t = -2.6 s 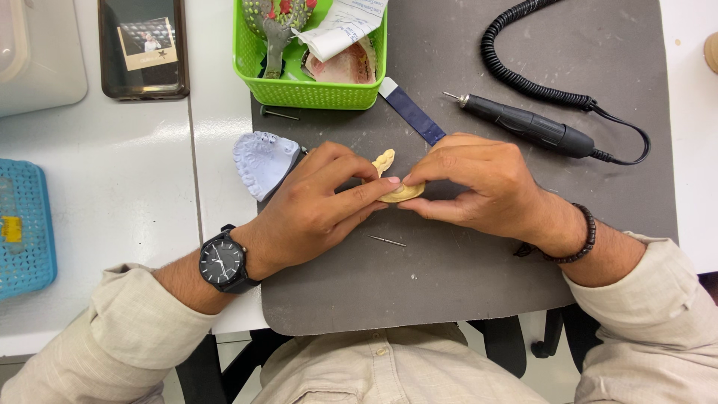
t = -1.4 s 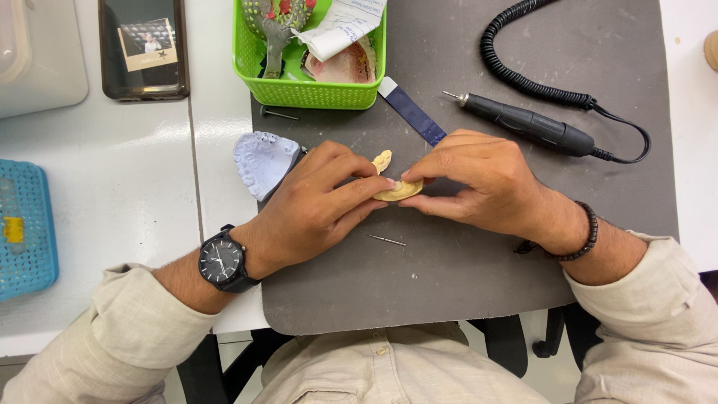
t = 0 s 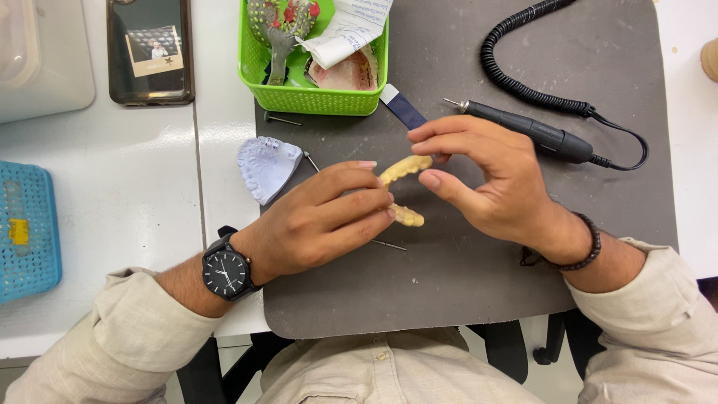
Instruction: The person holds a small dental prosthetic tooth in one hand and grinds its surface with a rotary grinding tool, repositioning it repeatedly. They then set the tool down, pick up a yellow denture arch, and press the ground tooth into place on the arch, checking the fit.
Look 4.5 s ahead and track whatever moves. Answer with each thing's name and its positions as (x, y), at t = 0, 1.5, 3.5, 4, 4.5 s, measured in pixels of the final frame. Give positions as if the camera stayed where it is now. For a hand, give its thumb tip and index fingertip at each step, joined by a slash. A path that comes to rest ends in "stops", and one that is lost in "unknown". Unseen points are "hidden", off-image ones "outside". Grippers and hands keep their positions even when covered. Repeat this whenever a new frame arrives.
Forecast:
yellow denture arch with fitted tooth: (395, 186) (392, 173) (376, 178) (377, 179) (386, 174)
black rotary grinding tool: (525, 130) (525, 130) (525, 130) (525, 130) (500, 176)
left hand: (367, 228)/(385, 211) (355, 201)/(394, 153) (342, 215)/(368, 162) (342, 214)/(367, 163) (352, 211)/(376, 158)
right hand: (424, 170)/(420, 147) (412, 175)/(395, 156) unknown

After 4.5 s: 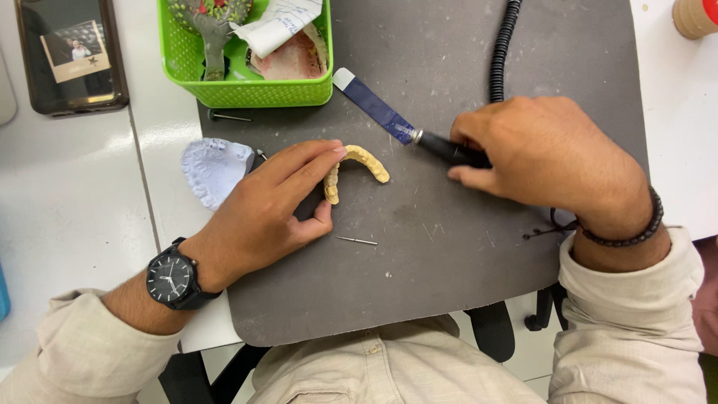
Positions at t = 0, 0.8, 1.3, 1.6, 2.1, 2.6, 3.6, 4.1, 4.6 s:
yellow denture arch with fitted tooth: (353, 164) (353, 162) (358, 164) (361, 164) (364, 172) (360, 180) (358, 186) (354, 153) (355, 161)
black rotary grinding tool: (473, 156) (468, 95) stops
left hand: (323, 205)/(341, 149) (331, 203)/(349, 147) (332, 204)/(349, 143) (340, 201)/(350, 141) (336, 187)/(354, 153) (329, 186)/(354, 162) (328, 191)/(356, 168) (343, 204)/(346, 129) (350, 217)/(350, 138)
right hand: (458, 173)/(467, 139) (372, 172)/(360, 133) (374, 168)/(362, 143) (377, 168)/(364, 143) (385, 186)/(371, 153) (389, 223)/(371, 160) (384, 224)/(375, 175) (383, 171)/(368, 136) (382, 177)/(364, 141)

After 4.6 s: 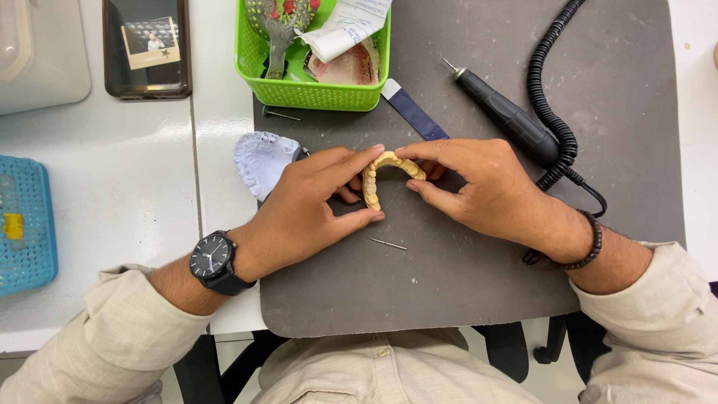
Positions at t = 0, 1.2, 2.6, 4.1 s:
left hand: (377, 222)/(386, 145) (370, 218)/(389, 149) (380, 211)/(369, 139) (394, 216)/(356, 160)
right hand: (412, 186)/(399, 150) (411, 198)/(398, 157) (410, 234)/(388, 148) (400, 219)/(387, 162)

